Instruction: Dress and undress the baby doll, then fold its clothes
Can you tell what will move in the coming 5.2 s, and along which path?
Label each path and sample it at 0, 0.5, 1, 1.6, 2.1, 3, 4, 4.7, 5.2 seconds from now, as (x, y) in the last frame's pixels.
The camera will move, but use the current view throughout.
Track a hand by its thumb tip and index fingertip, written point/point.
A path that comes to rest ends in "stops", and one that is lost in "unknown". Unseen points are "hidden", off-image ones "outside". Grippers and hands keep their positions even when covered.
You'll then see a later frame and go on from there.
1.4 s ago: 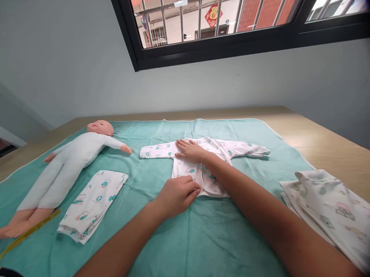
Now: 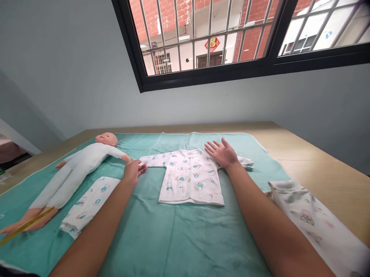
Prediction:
white baby shirt with teal prints: (191, 177) (191, 177) (194, 178) (198, 178) (191, 177) (195, 180) (199, 177) stops
left hand: (142, 162)/(141, 160) (145, 157)/(143, 159) (184, 160)/(185, 159) (196, 166)/(199, 164) (149, 144)/(149, 143) (197, 161)/(200, 153) (183, 165)/(183, 159) (180, 163)/(179, 156) (178, 162)/(178, 156)
right hand: (222, 140)/(218, 139) (225, 143)/(225, 142) (221, 143)/(223, 142) (219, 143)/(221, 142) (217, 143)/(218, 142) (209, 146)/(209, 145) (213, 154)/(218, 154) (239, 163)/(244, 161) (242, 156)/(245, 156)

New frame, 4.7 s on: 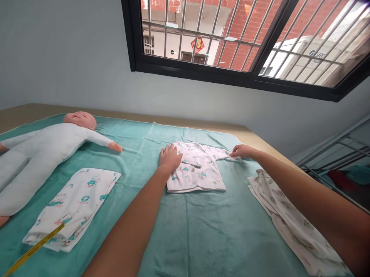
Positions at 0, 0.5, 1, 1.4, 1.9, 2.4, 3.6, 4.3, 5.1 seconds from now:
left hand: (181, 154)/(177, 148) (179, 153)/(176, 147) (178, 152)/(174, 146) (178, 152)/(174, 146) (178, 146)/(179, 150) (181, 153)/(180, 155) (204, 169)/(203, 158) (204, 171)/(205, 163) (180, 150)/(180, 146)
right hand: (230, 156)/(234, 154) (233, 150)/(236, 150) (230, 153)/(234, 151) (219, 139)/(221, 141) (182, 160)/(179, 162) (199, 158)/(197, 147) (203, 154)/(196, 149) (199, 152)/(201, 145) (203, 145)/(201, 145)

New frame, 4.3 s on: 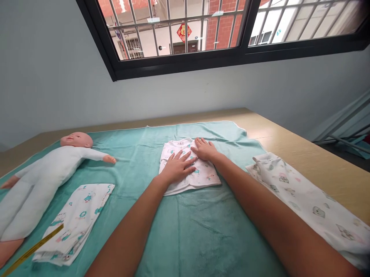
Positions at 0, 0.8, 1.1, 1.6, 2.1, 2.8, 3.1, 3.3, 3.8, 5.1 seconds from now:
white baby shirt with teal prints: (190, 166) (186, 168) (185, 169) (185, 167) (186, 171) (186, 176) (185, 175) (185, 178) (188, 176) (187, 175)
left hand: (196, 168)/(198, 159) (170, 151)/(170, 147) (165, 147)/(163, 149) (167, 145)/(164, 146) (164, 154)/(167, 148) (165, 165)/(165, 172) (177, 155)/(177, 162) (195, 156)/(196, 157) (194, 174)/(195, 160) (167, 165)/(161, 156)
right hand: (192, 148)/(194, 140) (196, 140)/(195, 140) (194, 142)/(195, 140) (195, 138)/(196, 137) (199, 148)/(200, 146) (215, 172)/(209, 176) (212, 170)/(204, 174) (198, 176)/(190, 166) (198, 177)/(196, 160) (207, 166)/(207, 161)

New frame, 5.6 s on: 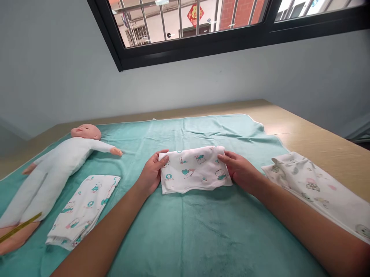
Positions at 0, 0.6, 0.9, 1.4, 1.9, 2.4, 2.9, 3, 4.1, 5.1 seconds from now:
white baby shirt with teal prints: (194, 169) (198, 169) (201, 169) (73, 208) (53, 215) (119, 179) stops
white baby shirt with pale animal prints: (321, 192) (321, 192) (321, 192) (321, 192) (321, 192) (321, 192) (321, 192) (321, 192) (323, 216) (337, 218)
left hand: (169, 156)/(169, 152) (177, 162)/(180, 160) (172, 159)/(174, 158) (33, 231)/(41, 213) (80, 244)/(83, 227) (84, 223)/(99, 202) (181, 145)/(180, 140) (183, 145)/(181, 140) (187, 154)/(188, 149) (187, 154)/(188, 150)
right hand: (216, 157)/(213, 154) (216, 156)/(211, 155) (212, 156)/(211, 155) (98, 162)/(104, 161) (147, 161)/(145, 157) (169, 165)/(164, 163) (177, 154)/(173, 152) (183, 148)/(177, 144) outside/(357, 226) unknown

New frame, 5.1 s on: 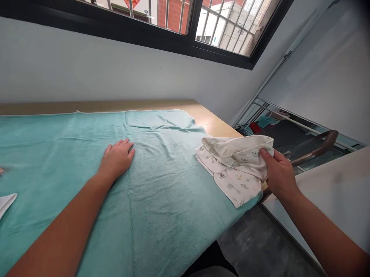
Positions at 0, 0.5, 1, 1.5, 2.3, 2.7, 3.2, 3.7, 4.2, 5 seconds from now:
white baby shirt with pale animal prints: (229, 168) (231, 167) (227, 171) (237, 158) (119, 163) (117, 162) (134, 163) (131, 164) (129, 163) (135, 159)
left hand: (132, 149)/(133, 144) (137, 150)/(138, 142) (204, 156)/(216, 151) (222, 116)/(221, 122) (19, 81)/(51, 121) (76, 113)/(66, 128) (123, 140)/(123, 135) (119, 143)/(121, 138) (106, 146)/(107, 140) unknown

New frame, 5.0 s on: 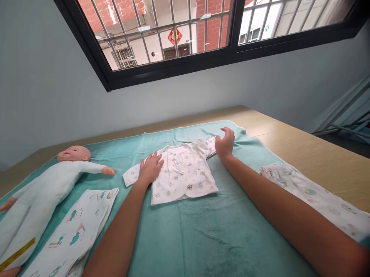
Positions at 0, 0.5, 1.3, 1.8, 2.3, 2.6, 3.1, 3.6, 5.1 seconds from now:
right hand: (219, 136)/(219, 129) (201, 146)/(202, 142) (228, 138)/(223, 134) (201, 148)/(201, 145) (202, 148)/(201, 147) (202, 148)/(201, 147) (202, 148)/(201, 148) (202, 148)/(201, 148) (186, 160)/(185, 152)

